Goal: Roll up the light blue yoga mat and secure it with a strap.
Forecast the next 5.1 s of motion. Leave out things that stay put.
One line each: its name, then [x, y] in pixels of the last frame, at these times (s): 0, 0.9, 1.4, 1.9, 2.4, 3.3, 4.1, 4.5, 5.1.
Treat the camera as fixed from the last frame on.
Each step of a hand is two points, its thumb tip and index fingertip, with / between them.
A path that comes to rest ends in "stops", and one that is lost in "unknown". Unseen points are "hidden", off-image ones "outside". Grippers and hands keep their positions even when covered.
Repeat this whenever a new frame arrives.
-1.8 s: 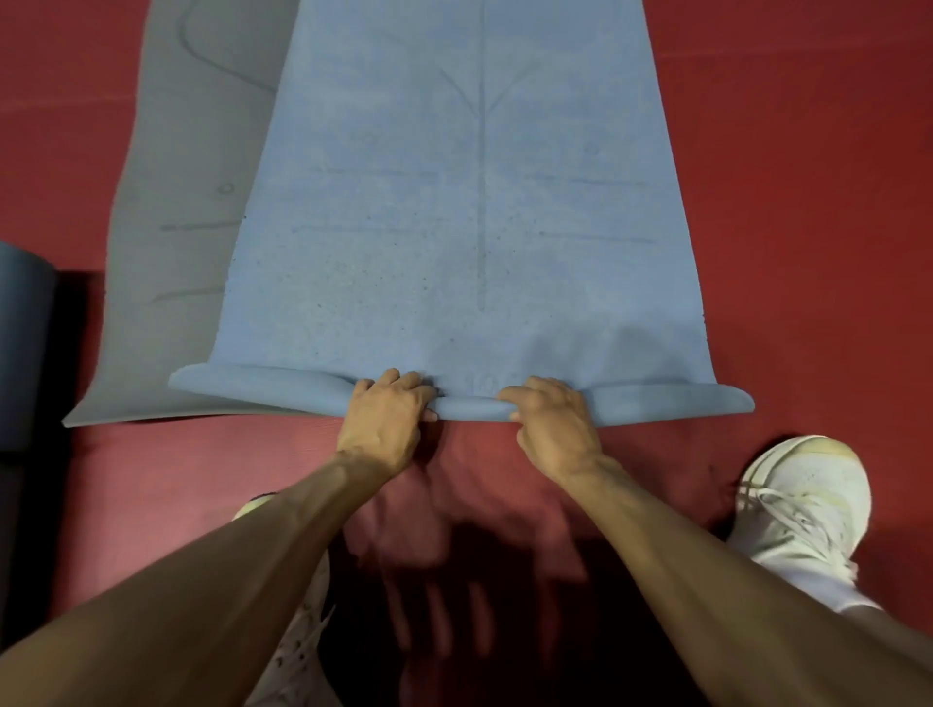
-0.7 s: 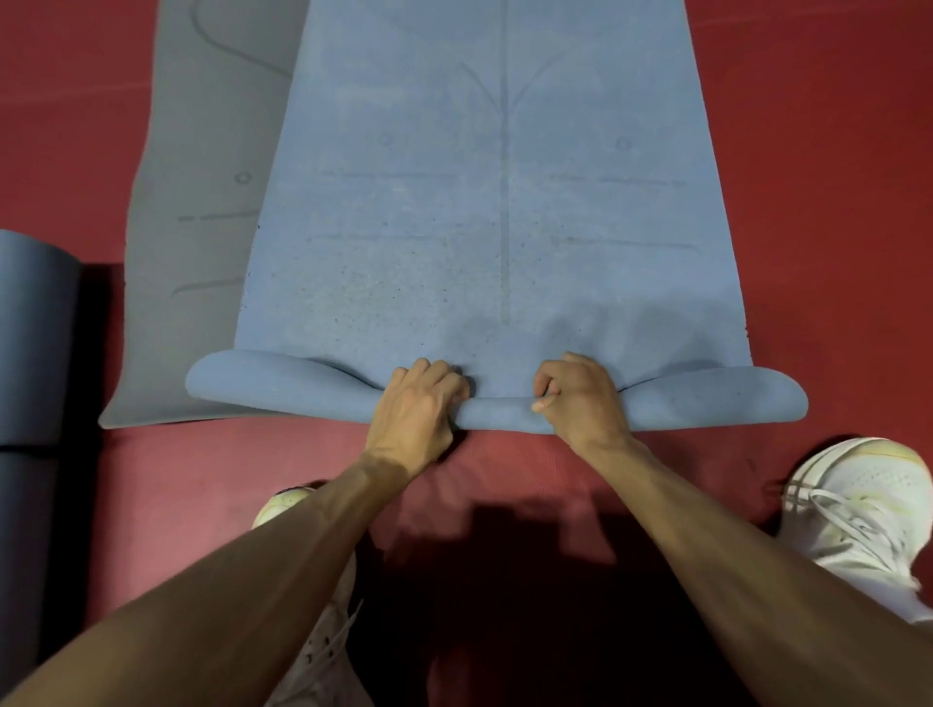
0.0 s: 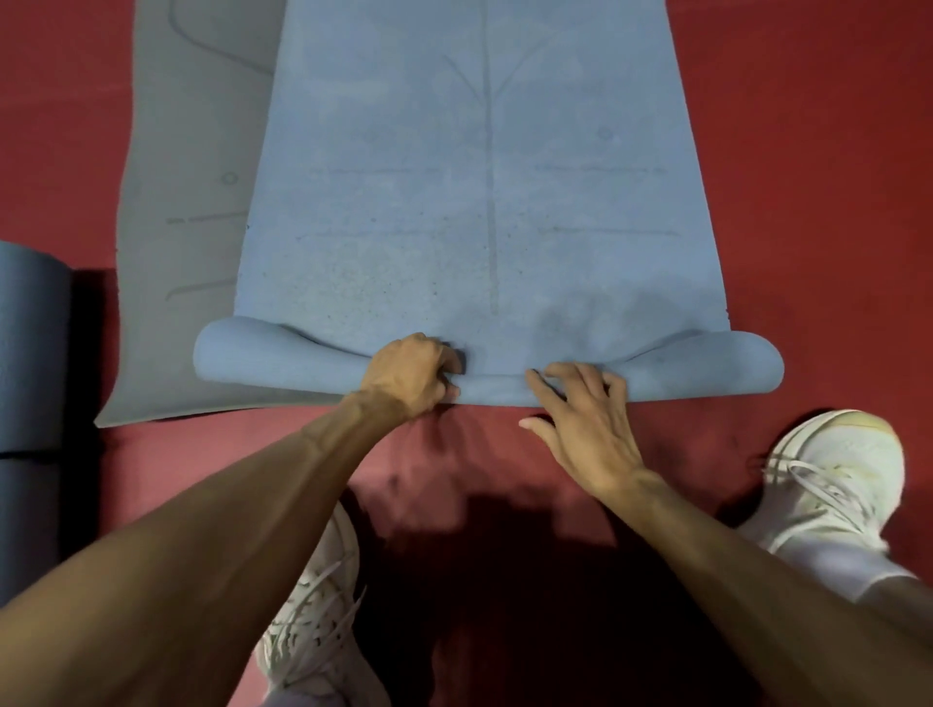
light blue yoga mat: [484, 211] [484, 192] [490, 172] [489, 162] [484, 142] [484, 129] [483, 186] [483, 200] [483, 203]
left hand: [454, 383]/[459, 364] [432, 375]/[448, 347] [428, 329]/[452, 326] [440, 310]/[441, 314] [455, 323]/[448, 298] [460, 323]/[436, 291] [435, 412]/[429, 379] [440, 421]/[443, 394] [436, 386]/[430, 379]
right hand: [528, 416]/[538, 378] [523, 352]/[508, 344] [535, 355]/[528, 331] [532, 336]/[517, 321] [523, 316]/[513, 303] [525, 303]/[510, 276] [523, 415]/[509, 381] [517, 420]/[504, 384] [503, 438]/[517, 380]

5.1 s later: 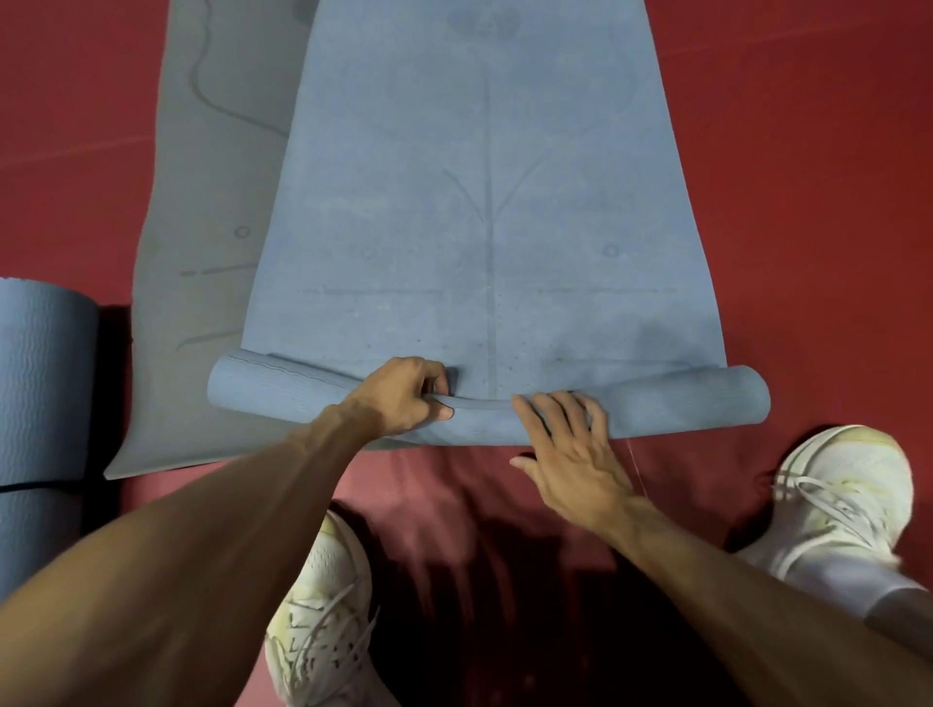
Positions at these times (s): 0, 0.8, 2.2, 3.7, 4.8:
light blue yoga mat: [487, 236] [486, 221] [484, 172] [492, 216] [492, 177]
left hand: [445, 411]/[440, 403] [453, 383]/[442, 361] [460, 357]/[445, 312] [454, 370]/[452, 347] [458, 318]/[461, 298]
right hand: [512, 461]/[525, 404] [508, 366]/[499, 354] [498, 354]/[514, 311] [521, 464]/[542, 374] [517, 348]/[532, 318]

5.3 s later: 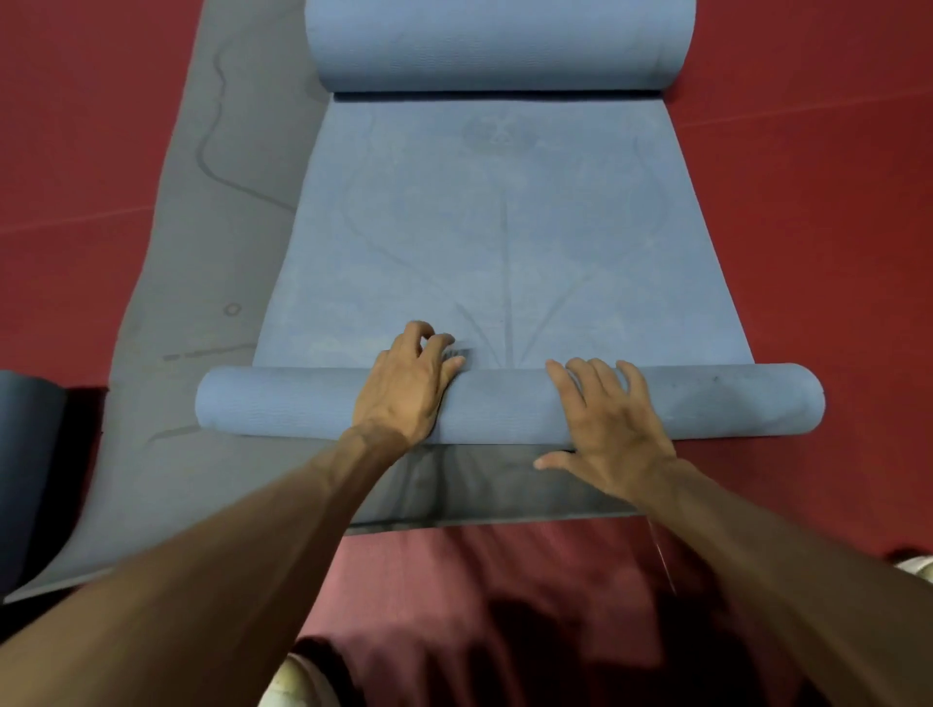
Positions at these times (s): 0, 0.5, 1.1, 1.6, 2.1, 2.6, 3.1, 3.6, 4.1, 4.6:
light blue yoga mat: [503, 236] [507, 235] [514, 313] [512, 288] [513, 277] [531, 280] [533, 345] [528, 311] [531, 299] [542, 316]
left hand: [454, 352]/[446, 343] [440, 414]/[431, 380] [462, 530]/[454, 473] [468, 443]/[460, 425] [445, 388]/[435, 406] [481, 480]/[457, 413] [490, 557]/[470, 471] [488, 435]/[468, 390] [478, 392]/[462, 394] [508, 507]/[468, 432]
right hand: [541, 472]/[565, 374] [556, 451]/[558, 391] [556, 580]/[542, 474] [563, 560]/[575, 454] [531, 505]/[556, 399] [555, 498]/[565, 416] [566, 587]/[560, 478] [573, 523]/[585, 450] [561, 530]/[582, 415] [571, 523]/[574, 440]

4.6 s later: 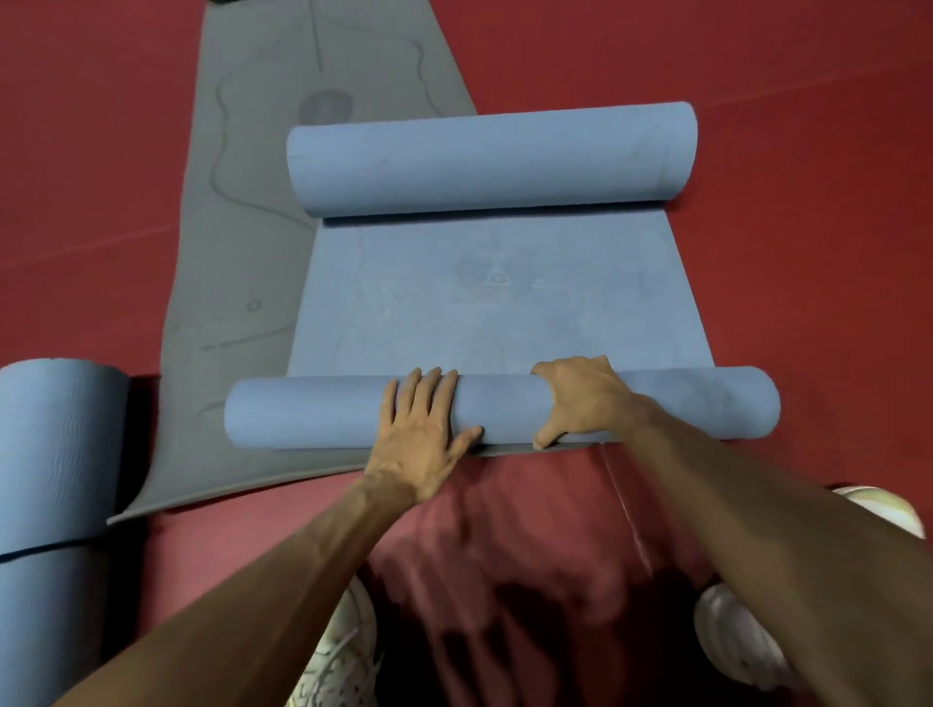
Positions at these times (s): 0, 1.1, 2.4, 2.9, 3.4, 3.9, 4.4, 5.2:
light blue yoga mat: [499, 286] [501, 300] [523, 347] [513, 321] [513, 312] [524, 328] [518, 367] [518, 313]
left hand: [479, 425]/[449, 380] [477, 374]/[459, 344] [483, 438]/[460, 400] [473, 371]/[475, 357] [490, 346]/[489, 349] [484, 406]/[478, 370] [499, 433]/[483, 393] [488, 329]/[474, 295]
right hand: [532, 442]/[534, 383] [511, 454]/[530, 369] [529, 479]/[524, 409] [521, 463]/[541, 385] [550, 445]/[540, 353] [559, 436]/[534, 363] [560, 464]/[536, 376] [530, 333]/[542, 308]

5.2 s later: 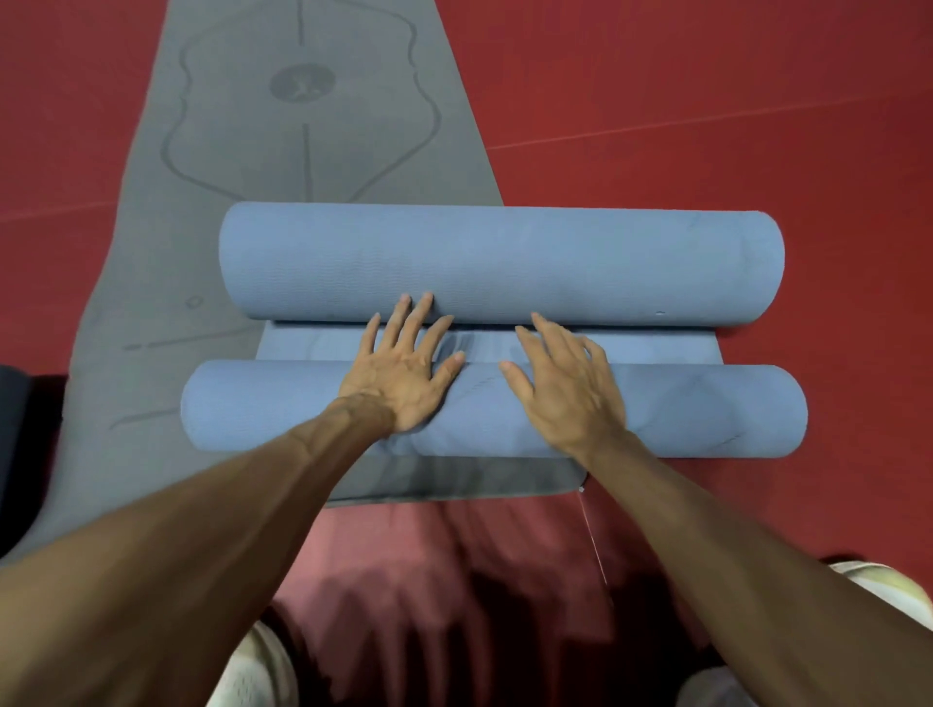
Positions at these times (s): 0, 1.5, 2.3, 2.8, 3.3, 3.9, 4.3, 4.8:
light blue yoga mat: [496, 335] [511, 417] [507, 346] [510, 328] [520, 375] [520, 382] [518, 354] [517, 324]
left hand: [458, 352]/[447, 310] [459, 488]/[446, 421] [458, 350]/[454, 308] [452, 309]/[455, 270] [439, 405]/[446, 361] [440, 414]/[434, 372] [443, 356]/[430, 316] [437, 290]/[429, 251]
right hand: [507, 361]/[524, 331] [502, 549]/[504, 414] [502, 403]/[529, 366] [535, 480]/[530, 363] [536, 478]/[521, 392] [493, 430]/[516, 362] [512, 360]/[528, 326] [497, 452]/[514, 346]

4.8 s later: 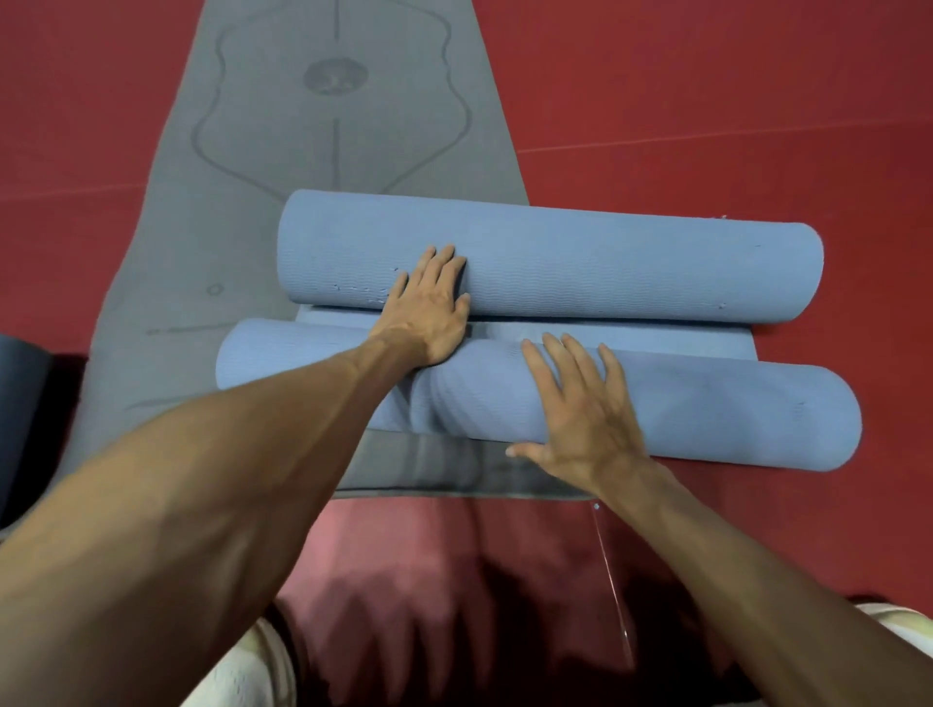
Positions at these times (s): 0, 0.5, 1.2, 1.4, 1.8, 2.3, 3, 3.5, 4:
light blue yoga mat: [541, 332] [537, 338] [532, 415] [532, 397] [536, 371] [535, 351] [538, 415] [537, 385] [527, 351]
left hand: [462, 292]/[455, 252] [458, 324]/[455, 287] [441, 411]/[441, 372] [447, 383]/[446, 342] [447, 343]/[455, 289] [460, 293]/[461, 254] [476, 465]/[444, 388] [480, 407]/[448, 360] [484, 328]/[461, 292]
right hand: [512, 462]/[537, 354] [528, 454]/[530, 356] [490, 534]/[515, 402] [481, 495]/[518, 372] [487, 422]/[505, 347] [525, 481]/[530, 353] [534, 517]/[515, 396] [523, 480]/[519, 356] [525, 479]/[542, 353]

